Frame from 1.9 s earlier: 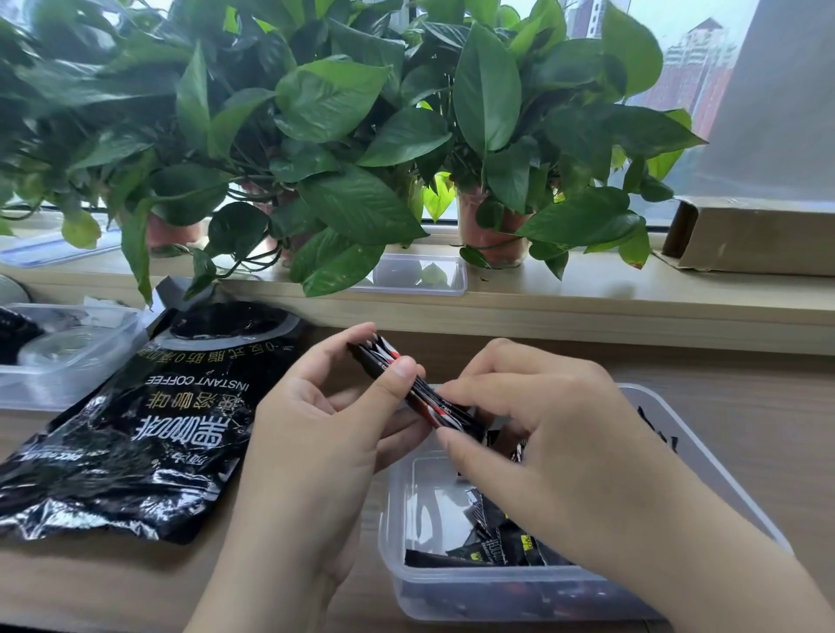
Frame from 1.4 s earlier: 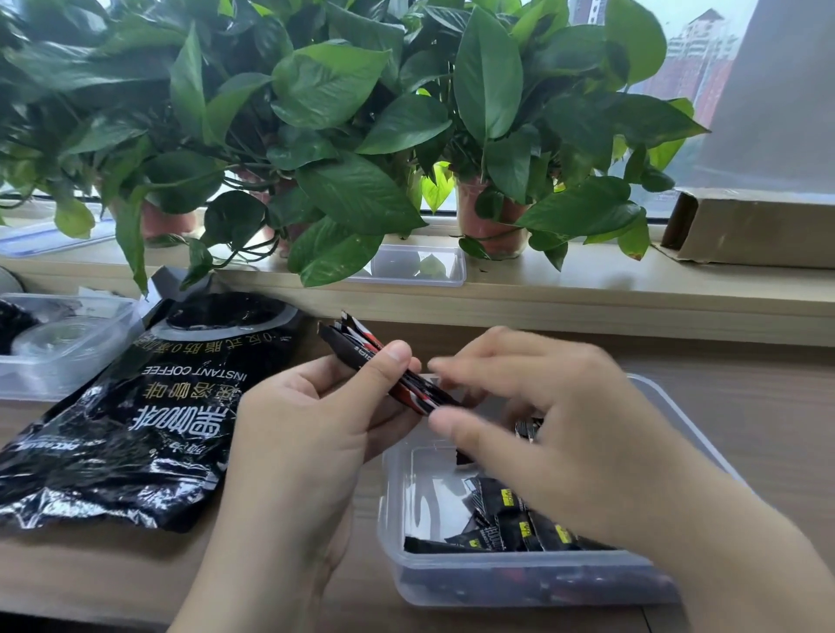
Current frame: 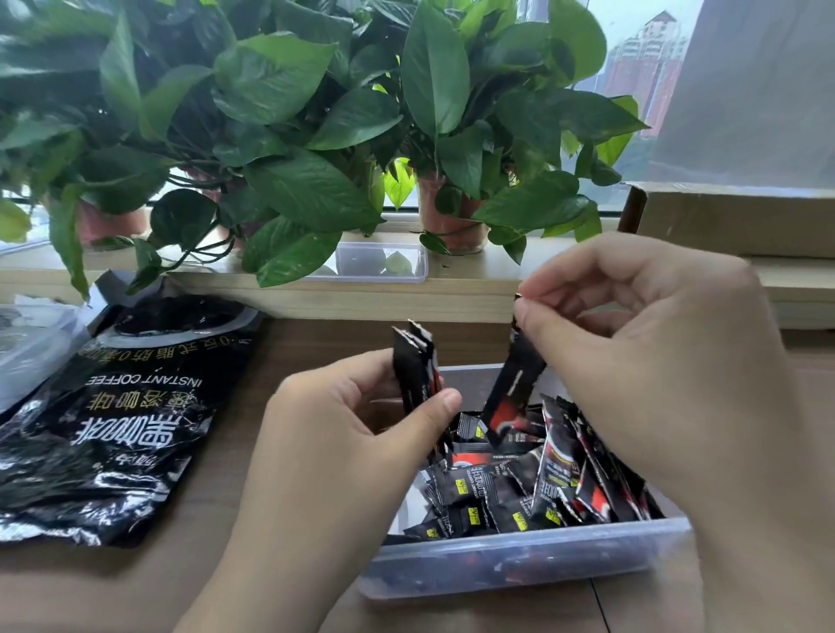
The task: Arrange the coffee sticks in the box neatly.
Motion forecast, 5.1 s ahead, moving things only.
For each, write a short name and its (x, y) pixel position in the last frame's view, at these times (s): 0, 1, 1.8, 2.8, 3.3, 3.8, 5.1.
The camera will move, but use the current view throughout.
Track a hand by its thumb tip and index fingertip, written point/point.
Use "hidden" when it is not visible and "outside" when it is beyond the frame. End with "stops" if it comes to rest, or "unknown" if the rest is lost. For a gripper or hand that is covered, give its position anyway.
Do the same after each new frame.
bundle of black coffee sticks: (420, 385) (411, 375) (363, 362) (376, 389) (344, 395) (390, 452) (351, 471)
left hand: (463, 396)/(455, 361) (449, 372)/(457, 343) (370, 340)/(374, 347) (406, 347)/(379, 331) (376, 363)/(363, 337) (329, 390)/(335, 404) (334, 405)/(339, 413)
right hand: (515, 301)/(524, 294) (412, 339)/(415, 353) (384, 423)/(383, 356) (392, 428)/(408, 413) (370, 442)/(390, 437) (395, 459)/(455, 457) (357, 517)/(397, 502)

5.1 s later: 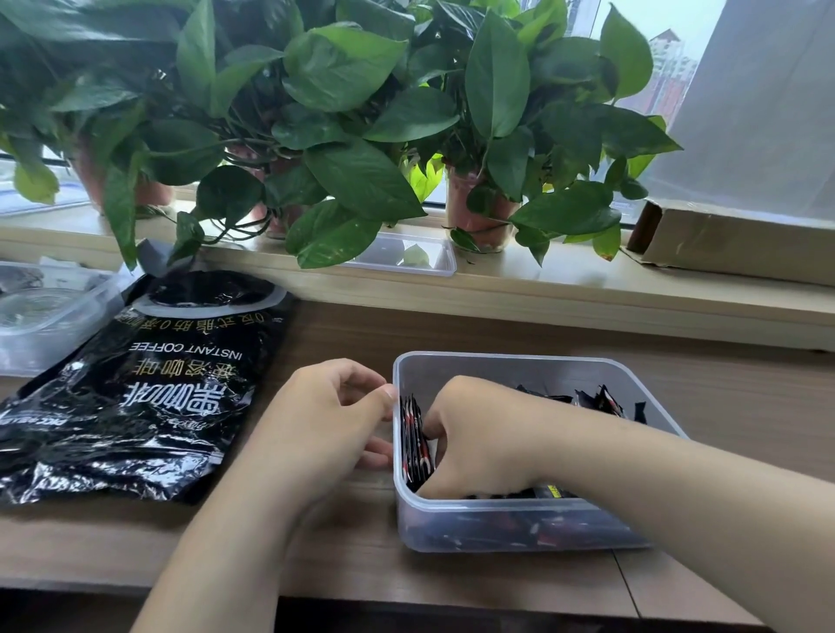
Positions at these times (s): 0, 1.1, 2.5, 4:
bundle of black coffee sticks: (415, 444) hidden hidden (448, 446)
bundle of black coffee sticks: hidden (506, 443) (523, 365) (408, 328)
left hand: (390, 384)/(394, 392) (469, 438)/(429, 482) (555, 393)/(532, 348) (427, 326)/(435, 329)
right hand: (411, 487)/(445, 477) (532, 452)/(501, 449) (526, 343)/(538, 299) (508, 385)/(507, 378)

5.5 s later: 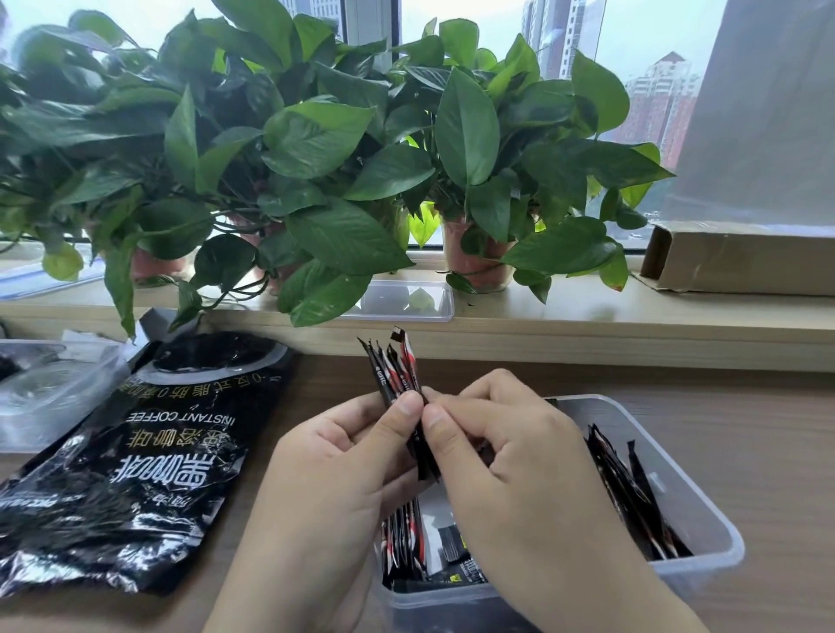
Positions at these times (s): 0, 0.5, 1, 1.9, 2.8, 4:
bundle of black coffee sticks: (404, 402) (394, 426) (366, 429) (416, 446) (460, 441) (426, 512)
left hand: (425, 405)/(443, 397) (415, 403)/(329, 309) (347, 355)/(348, 372) (422, 377)/(403, 396) (438, 358)/(410, 349) (405, 504)/(424, 542)
right hand: (430, 402)/(404, 405) (409, 480)/(384, 416) (352, 492)/(385, 329) (415, 476)/(395, 435) (455, 470)/(470, 468) (438, 524)/(457, 492)

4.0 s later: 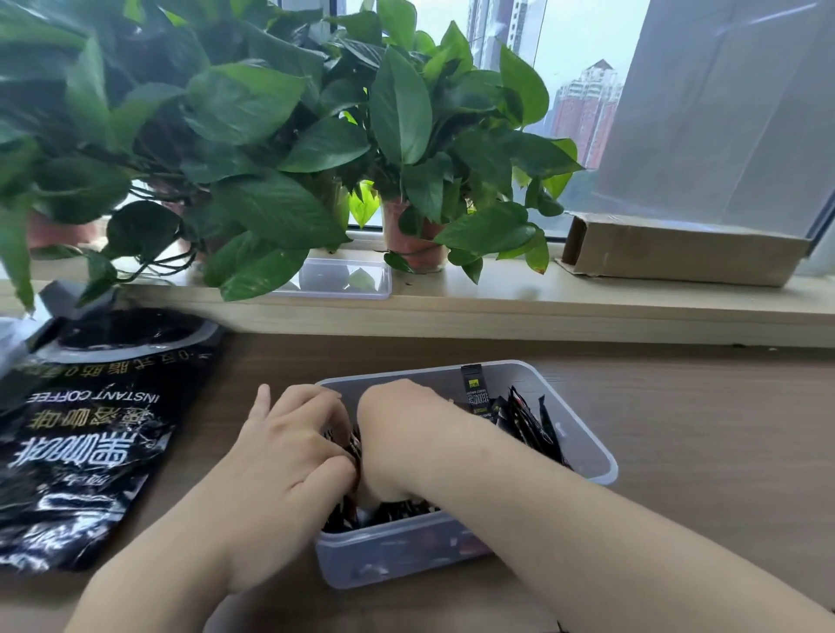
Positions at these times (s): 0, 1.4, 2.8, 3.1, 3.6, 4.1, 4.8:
bundle of black coffee sticks: (355, 463) (367, 479) hidden hidden (387, 476) stops
bundle of black coffee sticks: hidden hidden (446, 443) (442, 409) (457, 337) (385, 367) (426, 379)
left hand: (335, 458)/(355, 496) (357, 472)/(391, 469) (369, 474)/(398, 490) (366, 473)/(399, 490) (389, 398)/(391, 369) (385, 374)/(391, 374) (401, 354)/(437, 340)
right hand: (369, 479)/(386, 447) (409, 456)/(401, 485) (450, 441)/(436, 451) (432, 398)/(432, 401) (457, 320)/(459, 319) (420, 365)/(417, 363) (426, 354)/(453, 320)

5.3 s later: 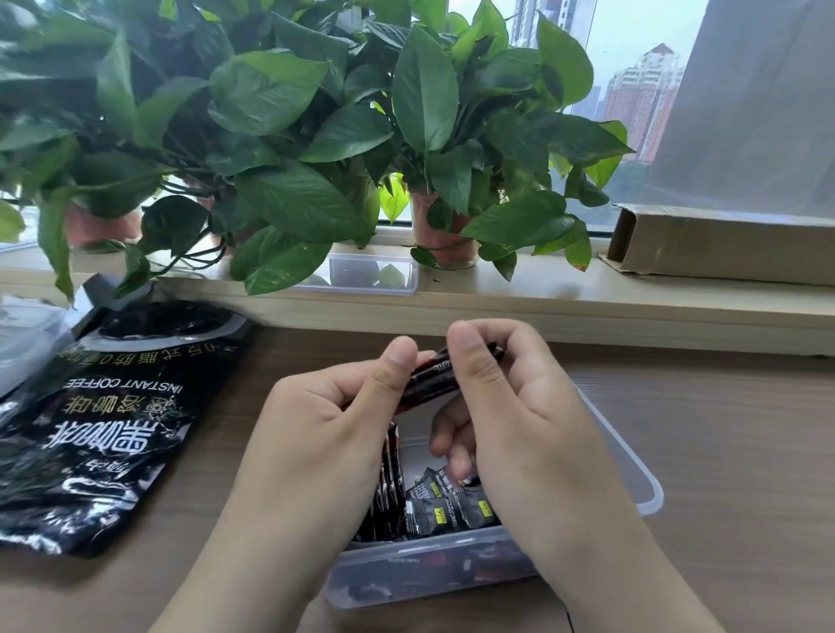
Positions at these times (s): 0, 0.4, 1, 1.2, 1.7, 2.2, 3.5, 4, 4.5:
bundle of black coffee sticks: (431, 378) (420, 383) (404, 397) (387, 393) (422, 413) (492, 405) (412, 476) (406, 490) (401, 491)
left hand: (413, 336)/(452, 356) (419, 343)/(422, 372) (384, 334)/(386, 392) (367, 342)/(372, 379) (379, 314)/(392, 365) (356, 459)/(418, 453) (377, 479)/(399, 494) (378, 469)/(389, 476) (369, 471)/(403, 457)
right hand: (467, 333)/(445, 345) (451, 327)/(428, 387) (425, 336)/(423, 406) (379, 414)/(387, 357) (426, 425)/(413, 424) (480, 400)/(491, 414) (406, 472)/(444, 475) (384, 443)/(421, 477) (397, 469)/(411, 464)

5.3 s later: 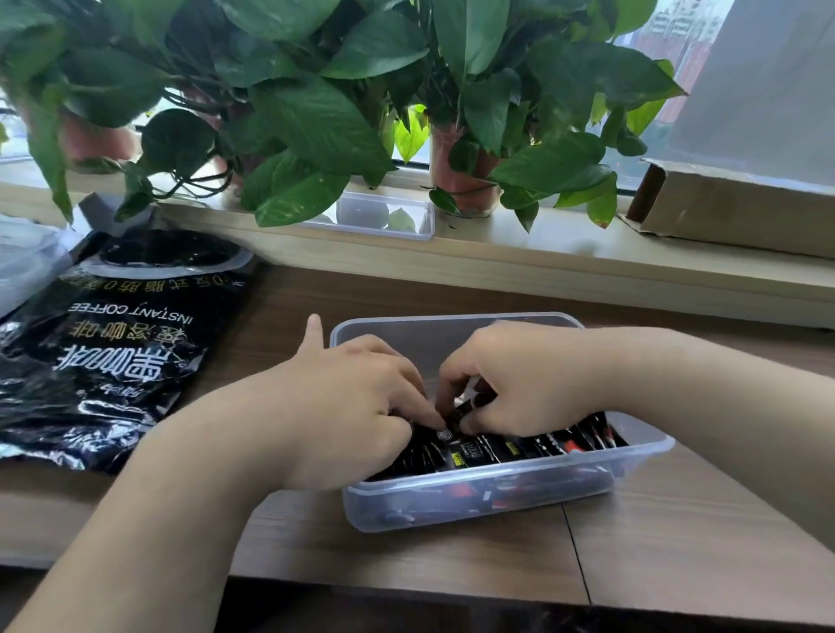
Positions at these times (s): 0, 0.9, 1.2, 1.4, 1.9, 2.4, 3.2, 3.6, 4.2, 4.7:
bundle of black coffee sticks: hidden hidden hidden hidden (574, 408) (574, 408) (571, 413) (542, 416) (557, 406) (569, 339)
left hand: (393, 415)/(461, 426) (403, 417)/(459, 437) (405, 416)/(456, 443) (408, 414)/(456, 443) (401, 419)/(469, 409) (430, 425)/(474, 445) (407, 443)/(425, 482) unknown
right hand: (456, 423)/(433, 414) (474, 385)/(450, 400) (463, 458)/(443, 457) (485, 462)/(457, 455) (505, 326)/(477, 336) (545, 377)/(583, 390) (558, 412)/(575, 411) (502, 411)/(553, 428) (551, 387)/(553, 386) (576, 322)/(585, 303)

